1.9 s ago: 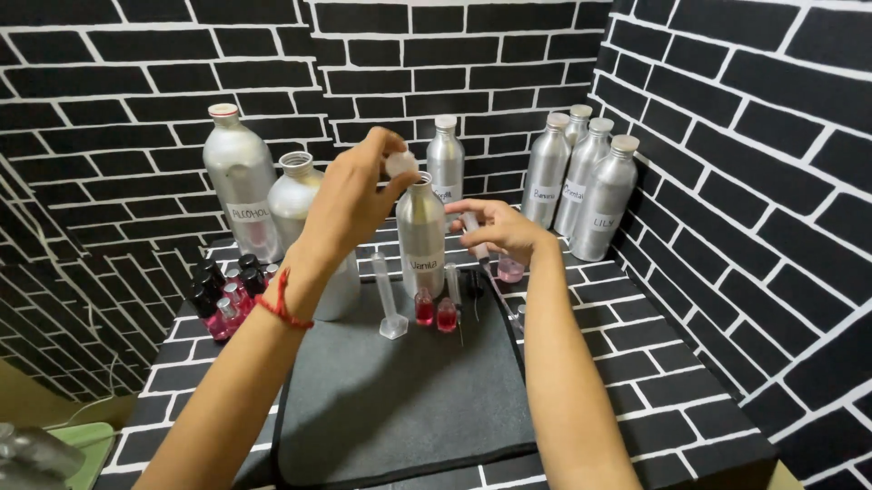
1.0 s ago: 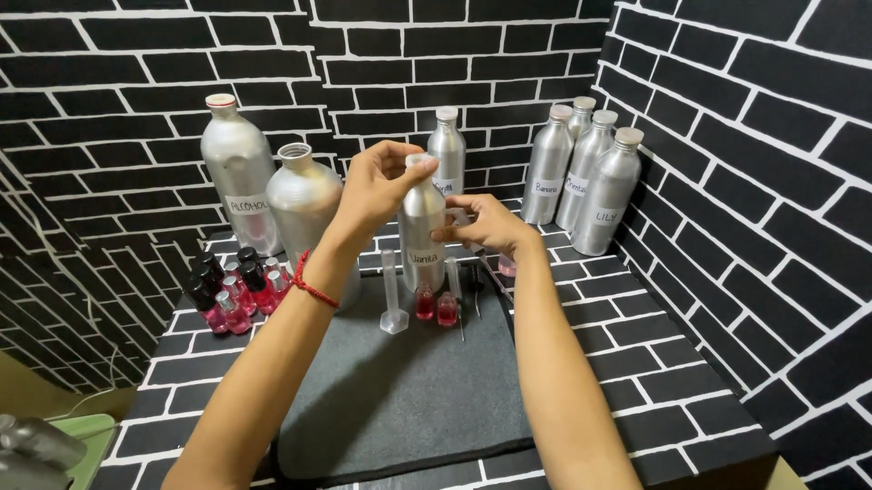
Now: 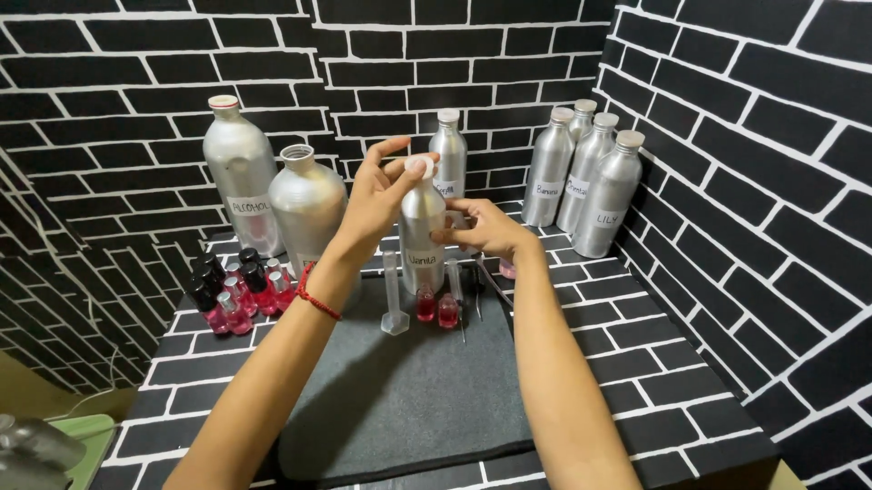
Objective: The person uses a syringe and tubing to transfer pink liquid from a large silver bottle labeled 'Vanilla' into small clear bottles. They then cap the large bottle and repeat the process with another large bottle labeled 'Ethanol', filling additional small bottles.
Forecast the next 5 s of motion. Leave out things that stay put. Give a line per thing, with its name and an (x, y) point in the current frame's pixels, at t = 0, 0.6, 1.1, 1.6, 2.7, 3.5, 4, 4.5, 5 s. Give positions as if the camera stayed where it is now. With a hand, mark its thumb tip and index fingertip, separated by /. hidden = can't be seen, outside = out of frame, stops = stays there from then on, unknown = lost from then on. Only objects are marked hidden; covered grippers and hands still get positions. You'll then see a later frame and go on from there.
plastic syringe with tubing: (466, 233) (466, 236) (466, 236) (465, 236) (464, 237) (464, 238) (472, 245) (477, 253) (469, 259)
left hand: (428, 163)/(413, 139) (401, 148)/(432, 154) (434, 164)/(424, 152) (429, 167)/(433, 153) (428, 163)/(434, 153) (427, 162)/(431, 154) (425, 171)/(427, 154) (352, 224)/(376, 215) (392, 289)/(375, 244)
right hand: (428, 241)/(424, 211) (430, 241)/(425, 209) (429, 242)/(423, 212) (430, 240)/(425, 209) (428, 240)/(424, 210) (427, 240)/(420, 209) (446, 241)/(433, 222) (465, 247)/(454, 230) (429, 249)/(427, 178)

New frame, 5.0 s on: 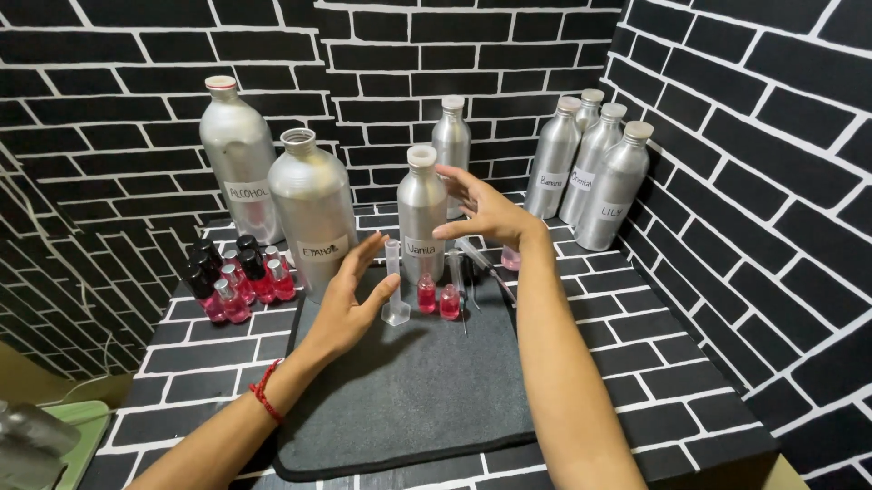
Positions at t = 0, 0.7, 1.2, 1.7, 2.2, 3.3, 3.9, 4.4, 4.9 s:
silver bottle labeled Vanilla: (422, 222) (482, 169) (551, 183) (552, 180) (572, 176) stops
white screw cap: (421, 155) (506, 106) (568, 125) (567, 119) (591, 116) stops
plastic syringe with tubing: (471, 252) (471, 252) (471, 252) (471, 252) (471, 252) (471, 252) (470, 245) (466, 226) (506, 188)
left hand: (396, 280)/(379, 234) (391, 279)/(385, 260) (392, 278)/(385, 258) (393, 277)/(387, 259) (393, 279)/(389, 260) (393, 280)/(388, 259) stops
right hand: (434, 240)/(433, 167) (452, 190)/(491, 149) (532, 190)/(581, 170) (527, 208)/(569, 186) (546, 189)/(538, 203) (530, 197)/(531, 199) (459, 246)/(463, 235) (457, 230)/(461, 214) (512, 168)/(513, 158)

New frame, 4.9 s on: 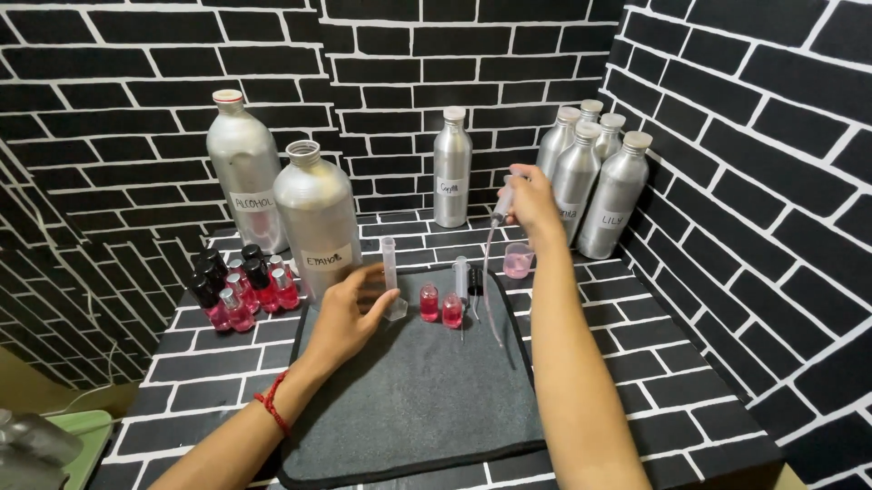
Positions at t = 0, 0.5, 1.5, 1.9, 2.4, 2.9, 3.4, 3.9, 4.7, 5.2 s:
plastic syringe with tubing: (505, 200) (512, 171) (464, 125) (372, 137) (369, 141) (373, 141) (376, 142) (436, 142) (504, 170) (505, 178)
left hand: (396, 293)/(386, 266) (398, 298)/(394, 279) stops
right hand: (512, 179)/(512, 170) (545, 160)/(538, 166) (507, 131)/(510, 119) (405, 115)/(406, 102) (396, 127)/(436, 104) (420, 118)/(435, 96) (419, 117)/(447, 96) (460, 131)/(504, 135) (523, 155)/(528, 167) (526, 160)/(538, 169)

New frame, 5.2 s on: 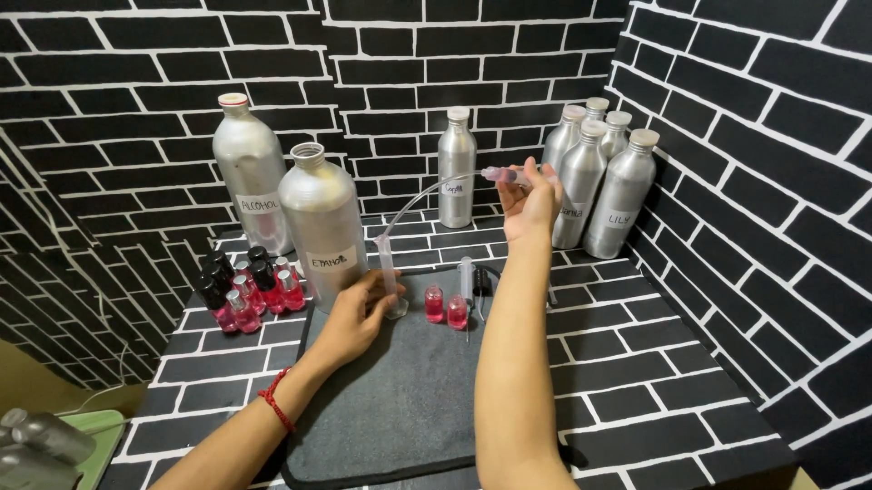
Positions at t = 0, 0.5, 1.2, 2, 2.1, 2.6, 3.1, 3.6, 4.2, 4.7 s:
left hand: (393, 298)/(401, 278) (393, 298)/(400, 278) (394, 299)/(401, 278) (395, 306)/(402, 277) (396, 311)/(401, 279) (401, 318)/(399, 281) stops

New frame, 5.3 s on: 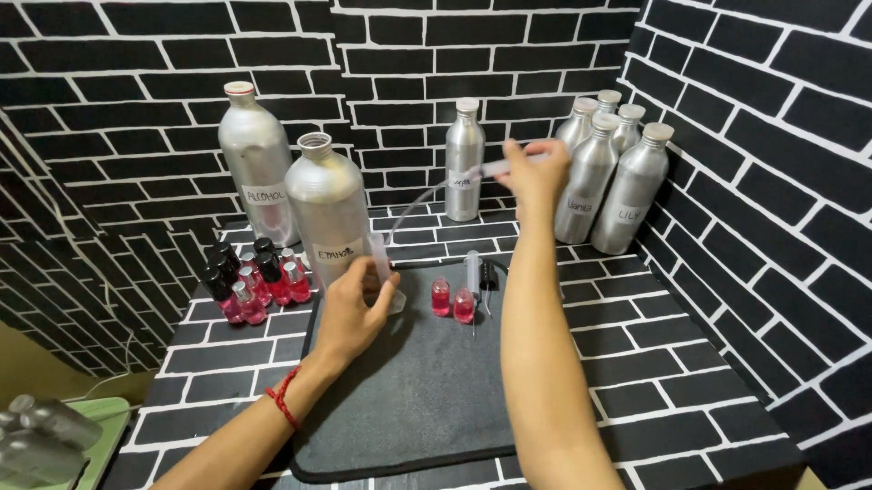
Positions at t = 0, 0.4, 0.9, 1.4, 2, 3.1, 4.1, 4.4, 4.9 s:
plastic syringe with tubing: (501, 166) (458, 235) (481, 233) stops
clear plastic graduated cylinder: (383, 267) (373, 268) (391, 272) (394, 284) (399, 289) (396, 284) stops
left hand: (398, 280)/(388, 272) (382, 277)/(381, 252) (402, 279)/(400, 260) (407, 288)/(409, 270) (409, 295)/(415, 279) (405, 294)/(413, 278) stops
right hand: (514, 143)/(533, 152) (467, 232)/(477, 235) (467, 288)/(450, 250) (433, 311)/(441, 296) stops

